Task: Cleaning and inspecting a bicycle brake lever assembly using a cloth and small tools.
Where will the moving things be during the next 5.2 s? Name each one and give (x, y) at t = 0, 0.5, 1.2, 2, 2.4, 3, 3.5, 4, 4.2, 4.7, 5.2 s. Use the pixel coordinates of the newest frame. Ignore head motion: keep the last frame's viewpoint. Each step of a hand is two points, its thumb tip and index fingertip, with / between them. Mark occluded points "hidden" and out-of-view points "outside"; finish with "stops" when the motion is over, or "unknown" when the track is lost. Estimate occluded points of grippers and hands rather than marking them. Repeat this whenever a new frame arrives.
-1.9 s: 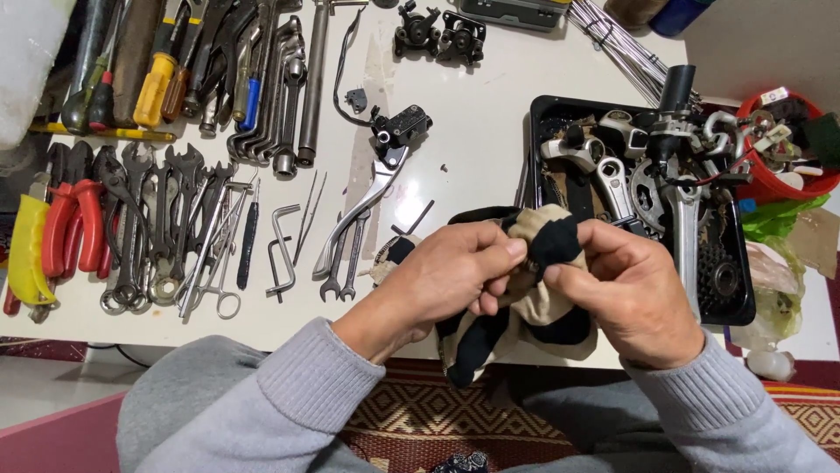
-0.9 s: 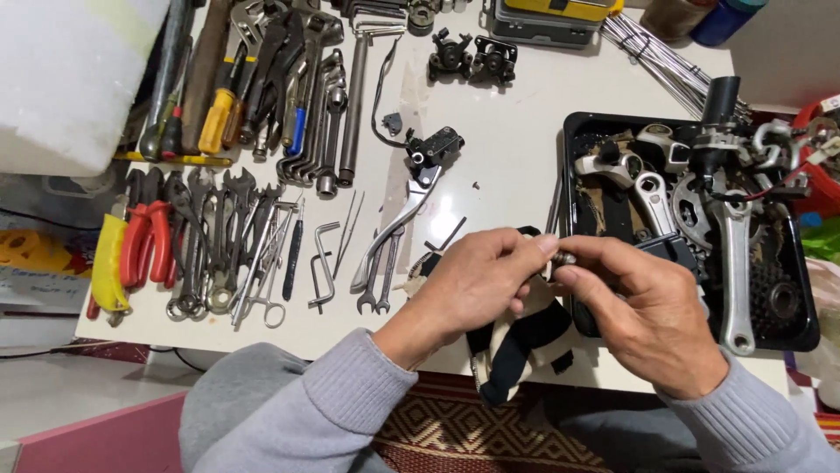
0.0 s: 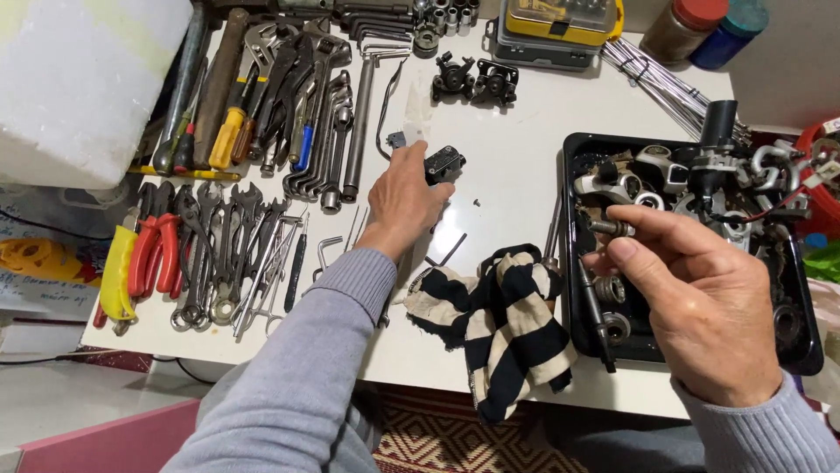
black brake lever assembly with silver lever: (438, 168) (461, 160) (498, 236) (500, 241) (506, 245) (500, 240) (502, 243) stops
short metal bolt with washers: (612, 229) (606, 232) (570, 256) (570, 258) (570, 263) stops
left hand: (451, 185)/(423, 146) (464, 183)/(460, 147) (495, 264)/(509, 214) (511, 274)/(515, 229) (528, 279)/(516, 236) stops
right hand: (617, 243)/(611, 213) (608, 247)/(600, 219) (576, 277)/(576, 248) (580, 274)/(573, 248) (593, 251)/(569, 296) (582, 270)/(573, 262) (576, 272)/(563, 274) (577, 273)/(563, 261) (585, 251)/(548, 301) (589, 253)/(553, 299) (584, 257)/(556, 299)

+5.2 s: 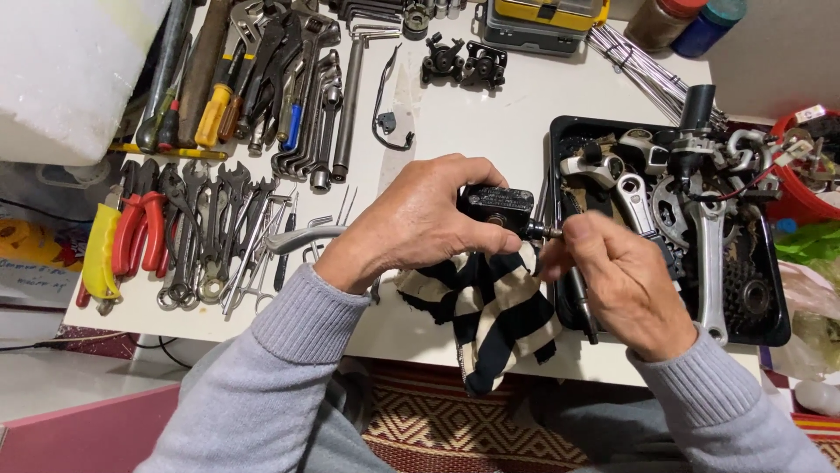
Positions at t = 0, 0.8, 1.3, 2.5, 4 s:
right hand: (572, 224)/(544, 269) (566, 227)/(541, 268) (576, 214)/(545, 289) (561, 246)/(551, 240) (563, 228)/(537, 278)

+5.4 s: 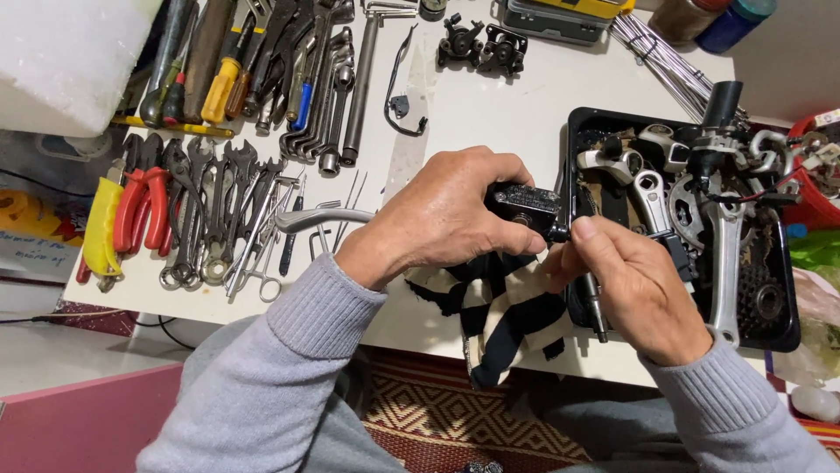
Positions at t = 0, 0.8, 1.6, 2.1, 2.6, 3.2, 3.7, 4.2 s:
black and beige striped cloth: (496, 307) (496, 307) (493, 297) (480, 284) (475, 283) (473, 290) (471, 293) (466, 298)
black brake lever assembly with silver lever: (522, 208) (521, 207) (503, 184) (494, 172) (492, 165) (484, 160) (479, 153) (469, 137)
short metal bolt with washers: (571, 233) (571, 232) (557, 204) (550, 186) (549, 179) (541, 173) (542, 163) (540, 145)
left hand: (542, 245)/(527, 201) (541, 244)/(525, 201) (527, 222)/(507, 175) (520, 206)/(498, 164) (519, 198)/(494, 161) (511, 192)/(488, 158) (508, 184)/(486, 154) (500, 164)/(478, 118)
right hand: (579, 221)/(556, 280) (592, 223)/(564, 248) (528, 288)/(546, 282) (491, 310)/(496, 264) (481, 349)/(475, 276) (498, 282)/(515, 282) (479, 258)/(482, 244) (398, 268)/(387, 255)

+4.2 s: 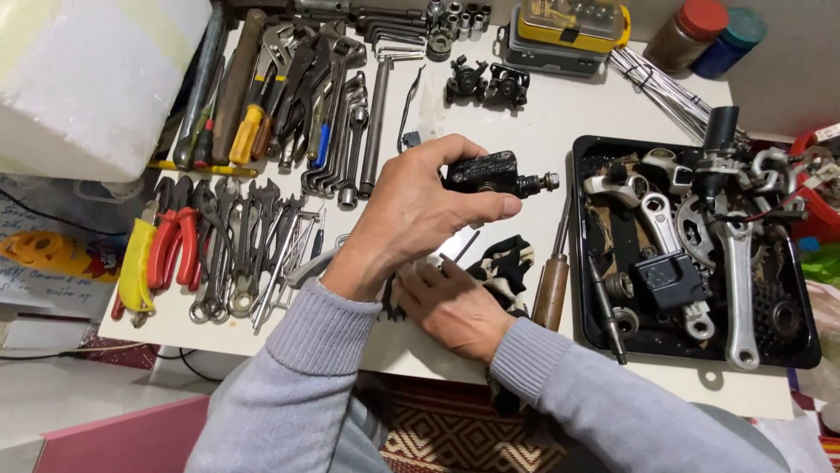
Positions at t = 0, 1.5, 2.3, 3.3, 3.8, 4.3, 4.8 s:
black brake lever assembly with silver lever: (482, 176) (473, 169) (447, 159) (465, 187) (476, 187) (472, 170) (391, 100)
short metal bolt with washers: (549, 181) (536, 173) (513, 159) (532, 189) (542, 190) (535, 164) hidden
small open-end wrench: (399, 305) (431, 277) (538, 202) (546, 215) (556, 217) (549, 214) (430, 265)
left hand: (513, 202)/(488, 157) (505, 198)/(483, 169) (483, 183)/(463, 161) (502, 203)/(501, 195) (510, 209)/(488, 157) (503, 190)/(494, 161) (424, 120)/(415, 84)
right hand: (415, 297)/(404, 285) (441, 308)/(448, 292) (539, 212)/(520, 195) (546, 226)/(533, 197) (556, 230)/(537, 210) (548, 225)/(535, 207) (420, 271)/(431, 259)

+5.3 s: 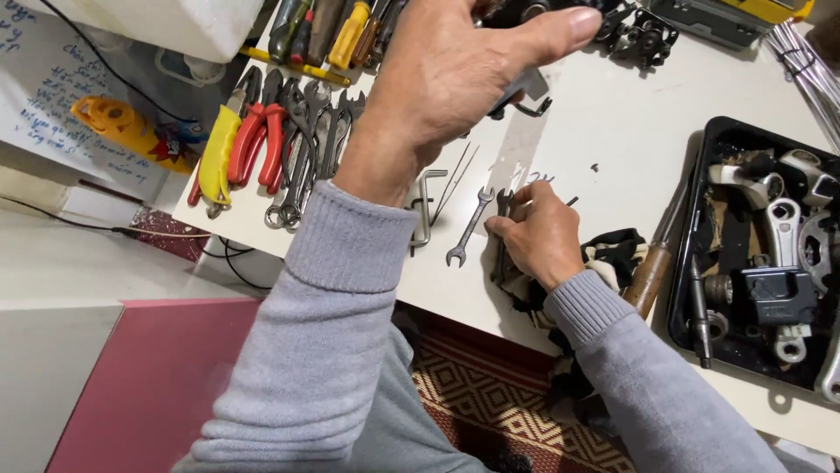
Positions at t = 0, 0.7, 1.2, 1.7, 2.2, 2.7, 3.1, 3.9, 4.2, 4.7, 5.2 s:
black brake lever assembly with silver lever: (518, 16) (583, 25) (608, 25) (639, 47) (677, 119) (672, 121) (659, 139) (652, 129) (668, 144) (650, 153) (649, 152)
short metal bolt with washers: hidden (697, 4) (721, 10) (737, 48) (779, 145) (774, 146) (756, 160) (743, 148) (765, 170) (735, 176) (717, 177)
small open-end wrench: (501, 234) hidden hidden (529, 242) stops
open-end wrench: (470, 227) (468, 242) (469, 238) (675, 212) (803, 183) (800, 187) (792, 194) (786, 202) (796, 207) (777, 226) (785, 226)
left hand: (591, 24)/outside (638, 48)/outside (667, 50)/outside (691, 76)/(644, 22) (740, 152)/(717, 137) (734, 154)/(704, 154) (731, 173)/(683, 127) (714, 167)/(676, 115) (734, 183)/(705, 173) (705, 195)/(676, 147) (684, 191)/(669, 127)
right hand: (488, 218)/(514, 206) (474, 238)/(466, 227) (481, 240)/(471, 237) (659, 236)/(648, 205) (756, 193)/(733, 153) (759, 194)/(732, 161) (761, 193)/(730, 163) (746, 194)/(717, 174) (756, 211)/(737, 179) (751, 196)/(718, 183) (742, 195)/(719, 226)

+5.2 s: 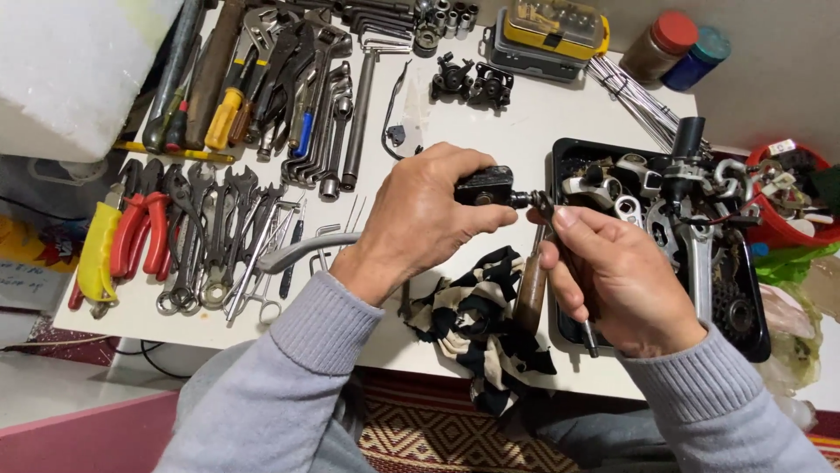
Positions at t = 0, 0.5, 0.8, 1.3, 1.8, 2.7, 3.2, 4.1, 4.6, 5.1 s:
black brake lever assembly with silver lever: (483, 188) (474, 187) (482, 200) (496, 188) (483, 192) (481, 190) (500, 189) (485, 196) (496, 193) (452, 145)
short metal bolt with washers: (537, 200) (540, 193) (550, 210) (541, 198) (547, 200) (545, 198) (546, 200) (548, 208) (556, 202) (513, 137)
open-end wrench: (556, 239) (553, 219) (553, 226) (559, 247) (558, 220) (556, 221) (558, 246) (556, 227) (566, 223) (523, 211)
left hand: (514, 216)/(494, 165) (515, 211)/(497, 178) (525, 224)/(510, 230) (513, 213)/(505, 159) (523, 218)/(505, 178) (523, 212)/(513, 201) (519, 215)/(508, 158) (526, 223)/(520, 218) (540, 215)/(525, 189) (495, 159)/(463, 126)
right hand: (556, 211)/(547, 239) (554, 225)/(545, 197) (555, 231)/(545, 196) (551, 222)/(529, 229) (563, 226)/(550, 195) (558, 229)/(551, 194) (550, 217)/(543, 228) (559, 235)/(547, 197) (567, 230)/(559, 195) (527, 216)/(515, 202)

